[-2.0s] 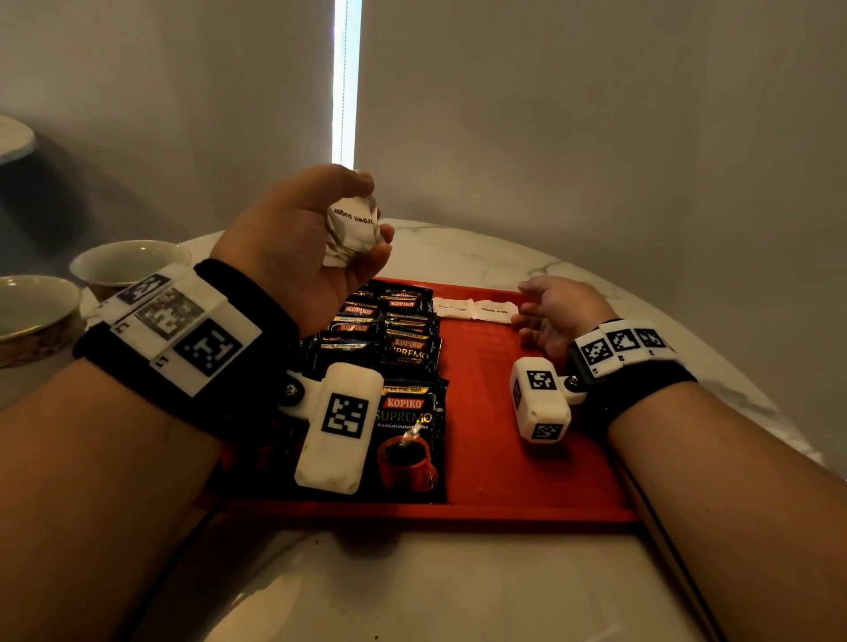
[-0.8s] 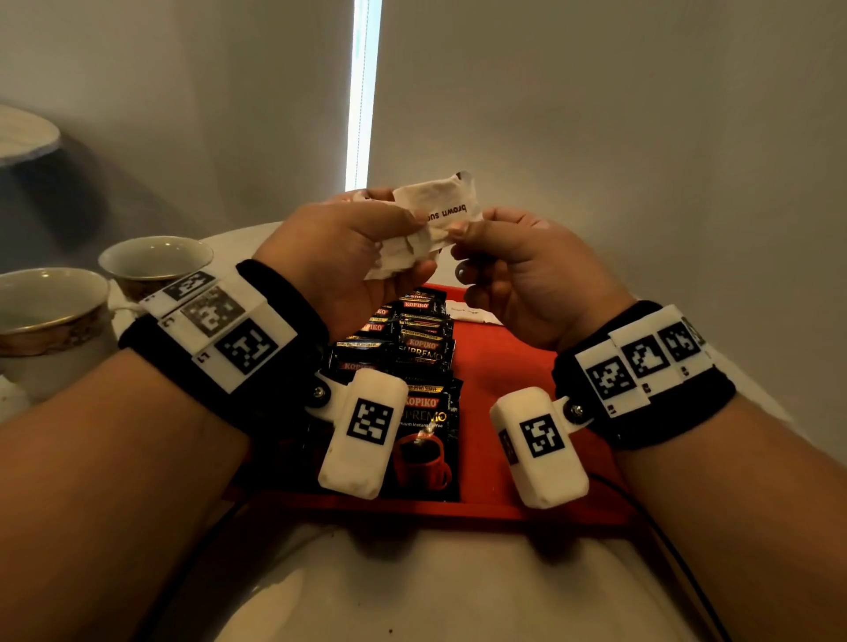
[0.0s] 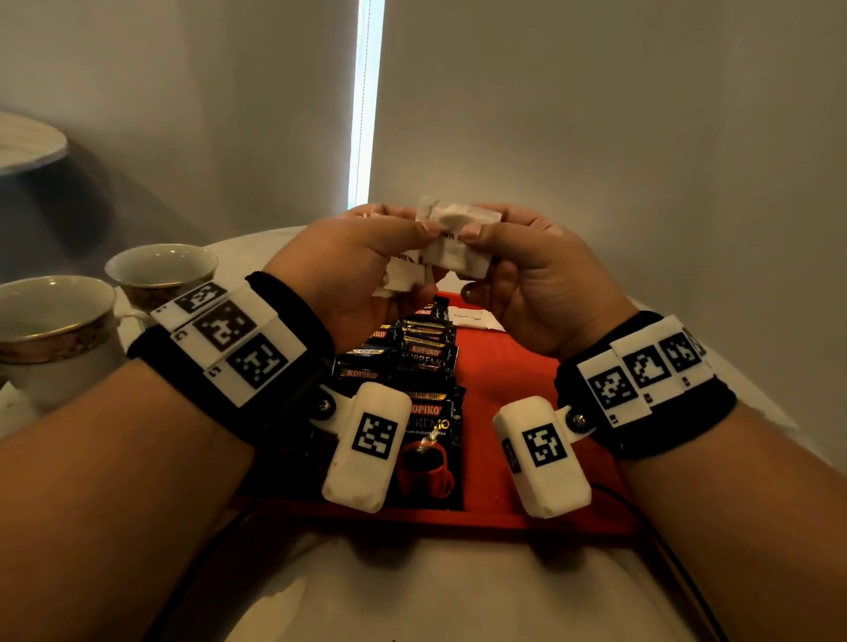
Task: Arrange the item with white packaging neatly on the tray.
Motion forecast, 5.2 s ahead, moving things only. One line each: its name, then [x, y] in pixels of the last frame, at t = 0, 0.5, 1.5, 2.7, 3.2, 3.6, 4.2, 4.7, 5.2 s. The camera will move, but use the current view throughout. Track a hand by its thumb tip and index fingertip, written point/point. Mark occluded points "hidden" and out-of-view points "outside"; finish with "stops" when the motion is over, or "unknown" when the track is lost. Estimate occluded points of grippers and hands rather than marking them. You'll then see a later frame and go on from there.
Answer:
bunch of white sugar packets: [400, 274] [402, 261] [395, 250] [389, 245] [397, 248] [397, 266] [395, 264] [398, 272] [390, 254]
white packet of brown sugar: [458, 238] [463, 223] [475, 315] stops
white packet of brown sugar: hidden hidden hidden hidden [409, 236] [431, 227] [479, 232] [454, 230] [546, 260]
left hand: [434, 231]/[428, 225] [425, 218]/[421, 222] [412, 215]/[412, 212] [394, 220]/[412, 210] [397, 231]/[425, 208] [422, 241]/[420, 218] [431, 230]/[429, 221] [426, 219]/[424, 228] [415, 208]/[417, 224]
right hand: [464, 233]/[454, 219] [482, 228]/[484, 222] [498, 314]/[486, 311] [503, 300]/[493, 309] [507, 269]/[497, 280] [451, 238]/[452, 243] [477, 231]/[471, 224] [482, 218]/[461, 227] [561, 262]/[557, 266]

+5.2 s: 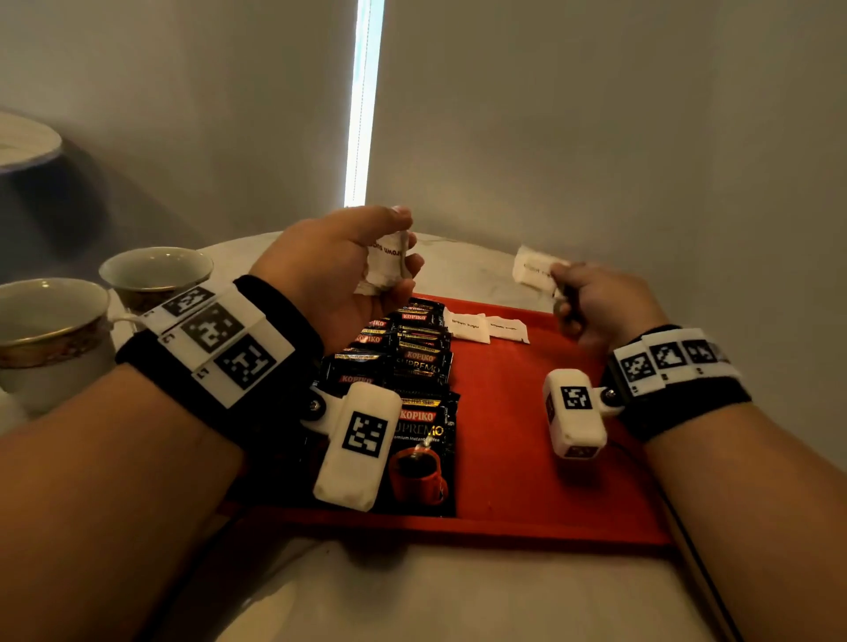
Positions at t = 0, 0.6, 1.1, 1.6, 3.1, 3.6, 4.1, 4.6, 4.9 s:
bunch of white sugar packets: [385, 261] [386, 261] [384, 263] [386, 265] [401, 287] [390, 281] [379, 262] [379, 266] [392, 264]
white packet of brown sugar: [539, 270] [510, 335] [510, 334] [498, 334] stops
white packet of brown sugar: hidden hidden hidden hidden [466, 256] [444, 247] [499, 265] [474, 320] [470, 324]
left hand: [410, 215]/[412, 231] [413, 218]/[414, 229] [405, 225]/[416, 227] [384, 240]/[412, 228] [443, 246]/[441, 249] [422, 231]/[423, 238] [388, 229]/[398, 227] [381, 246]/[399, 227] [392, 253]/[403, 225]
right hand: [555, 270]/[551, 274] [534, 329]/[517, 326] [535, 327]/[521, 323] [531, 320]/[526, 324] [457, 248]/[447, 235] [472, 233]/[453, 236] [507, 273]/[507, 271] [497, 331]/[481, 319] [494, 334]/[479, 320]

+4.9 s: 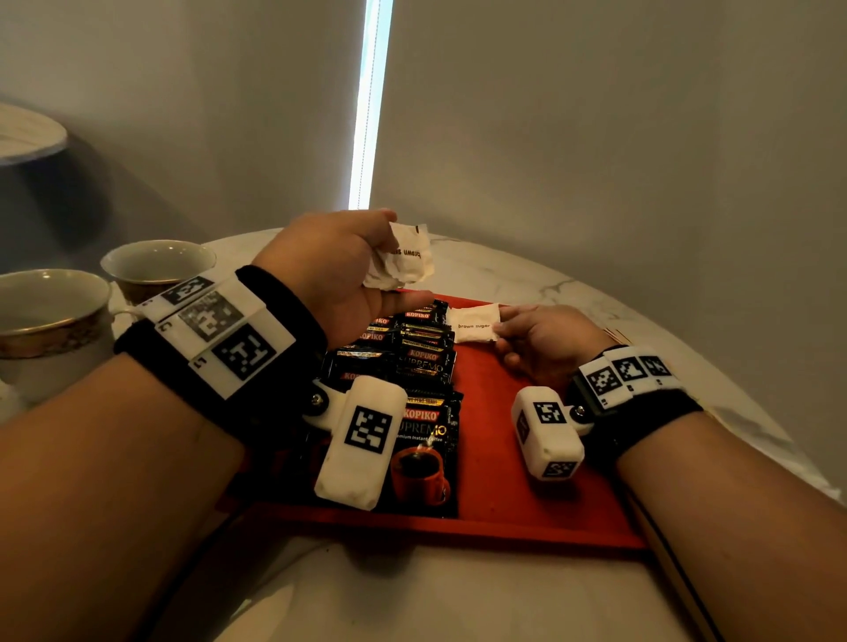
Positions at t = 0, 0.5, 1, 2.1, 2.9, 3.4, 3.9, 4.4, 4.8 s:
white packet of brown sugar: [410, 249] [409, 244] [409, 246] [435, 240] [475, 253] [458, 246] [529, 235] [521, 327] [516, 332]
left hand: [397, 249]/[408, 221] [396, 246]/[408, 221] [397, 246]/[409, 223] [420, 241]/[420, 229] [438, 226]/[427, 235] [425, 245]/[428, 236] [398, 232]/[417, 219] [391, 234]/[416, 212] [389, 236]/[417, 214]
right hand: [497, 334]/[483, 320] [496, 333]/[493, 317] [498, 335]/[491, 321] [478, 241]/[469, 254] [476, 248]/[466, 235] [475, 243]/[468, 239] [547, 235]/[533, 232] [537, 324]/[519, 323] [536, 332]/[519, 328]

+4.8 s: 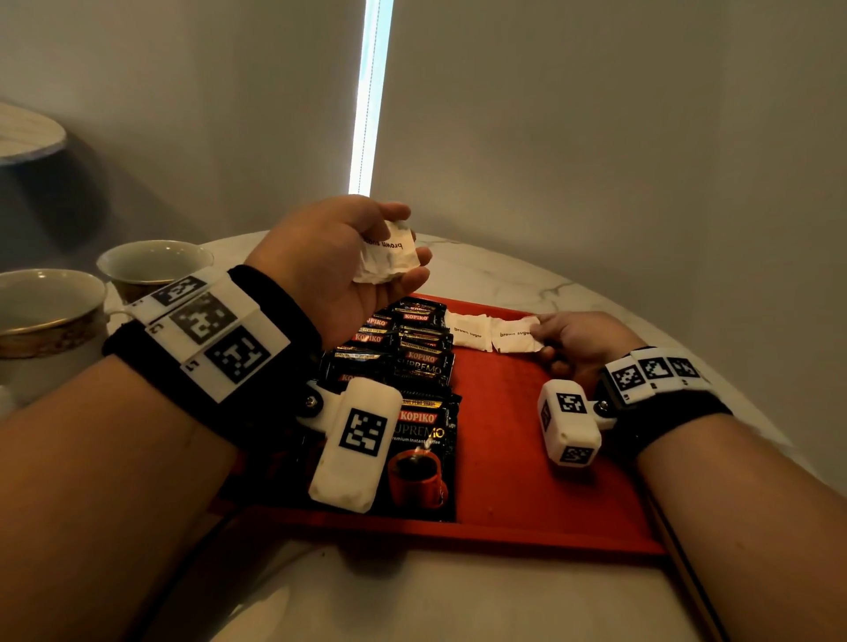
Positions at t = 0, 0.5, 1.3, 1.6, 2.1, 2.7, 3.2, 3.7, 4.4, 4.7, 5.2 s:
bunch of white sugar packets: [386, 254] [387, 254] [393, 272] [398, 276] [389, 269] [392, 278] [381, 262] [381, 262] [380, 261] [380, 259] [388, 261]
white packet of brown sugar: [390, 248] [391, 247] [436, 220] [448, 222] [486, 256] [459, 246] [493, 261] [480, 330] [475, 335] [472, 336] [460, 336]
left hand: [388, 237]/[415, 215] [378, 240]/[415, 215] [422, 239]/[417, 225] [430, 239]/[423, 228] [434, 212]/[422, 230] [427, 244]/[427, 236] [411, 218]/[413, 223] [407, 221]/[414, 223] [400, 230]/[414, 220] [390, 233]/[404, 227] [384, 253]/[406, 228]
right hand: [535, 334]/[518, 331] [534, 334]/[521, 330] [516, 212]/[492, 234] [465, 249]/[454, 247] [483, 233]/[476, 231] [485, 236]/[471, 233] [517, 258]/[510, 256] [500, 329]/[493, 323] [497, 334]/[487, 325] [499, 329]/[491, 318] [481, 308]/[473, 316]

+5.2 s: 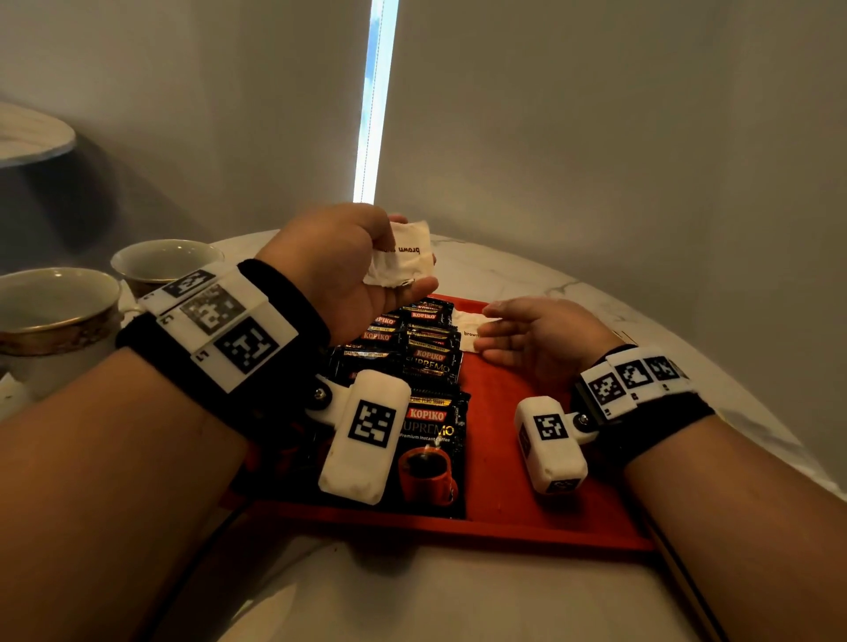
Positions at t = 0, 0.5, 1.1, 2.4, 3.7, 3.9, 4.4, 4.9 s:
bunch of white sugar packets: [397, 259] [395, 272] [398, 275] [399, 277] [390, 263] [391, 260] [398, 262] [403, 264]
white packet of brown sugar: [408, 249] [434, 241] [450, 235] [472, 257] [537, 338] [535, 341] [537, 344] [526, 346]
white packet of brown sugar: hidden hidden hidden hidden [391, 259] [394, 256] [402, 257] [417, 249]
left hand: [394, 251]/[415, 227] [426, 248]/[420, 239] [437, 237]/[426, 230] [441, 239]/[440, 246] [390, 244]/[413, 228] [387, 250]/[421, 226] [399, 257]/[422, 227] [418, 249]/[423, 228]
right hand: [489, 307]/[480, 314] [488, 304]/[480, 313] [481, 234]/[466, 258] [480, 241]/[473, 243] [544, 327]/[525, 325] [542, 331]/[523, 329] [542, 333]/[528, 328] [547, 318]/[546, 308]

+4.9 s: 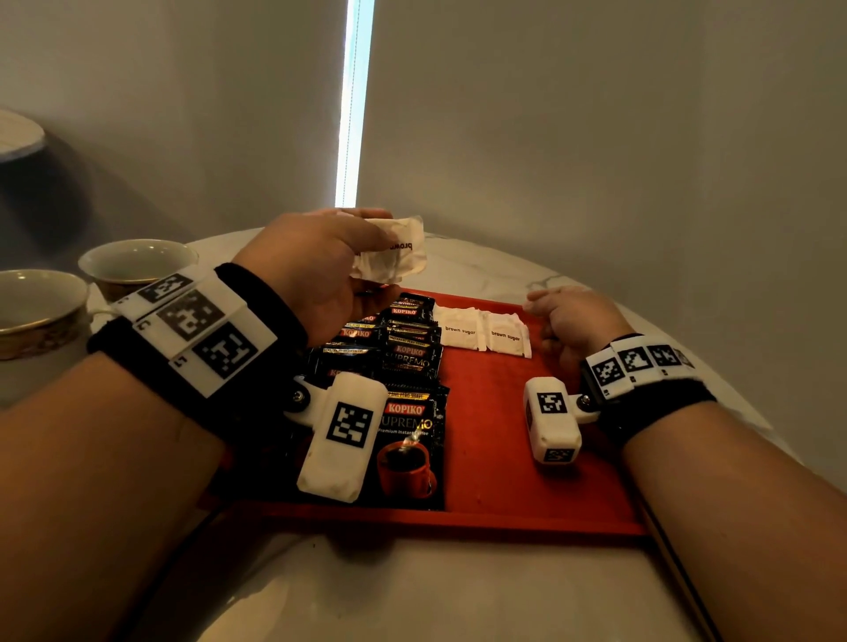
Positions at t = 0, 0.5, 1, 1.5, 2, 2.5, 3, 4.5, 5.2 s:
bunch of white sugar packets: [380, 259] [377, 269] [376, 261] [388, 285] [377, 274] [371, 269] [374, 270] [379, 235] [398, 234]
white packet of brown sugar: [393, 245] [414, 239] [432, 247] [449, 275] [431, 261] [428, 255] [435, 259] [463, 334] [461, 335]
left hand: [394, 244]/[398, 223] [411, 232]/[397, 226] [385, 222]/[416, 226] [427, 257]/[432, 242] [417, 225]/[415, 230] [404, 226]/[397, 223] [408, 225]/[406, 226] [385, 231]/[387, 208] [392, 224]/[399, 211]
right hand: [527, 312]/[526, 301] [470, 236]/[463, 244] [445, 255]/[439, 251] [433, 249]/[432, 243] [452, 249]/[451, 243] [460, 243]/[457, 240] [459, 245]/[454, 240] [485, 322]/[478, 316] [491, 293]/[484, 285]

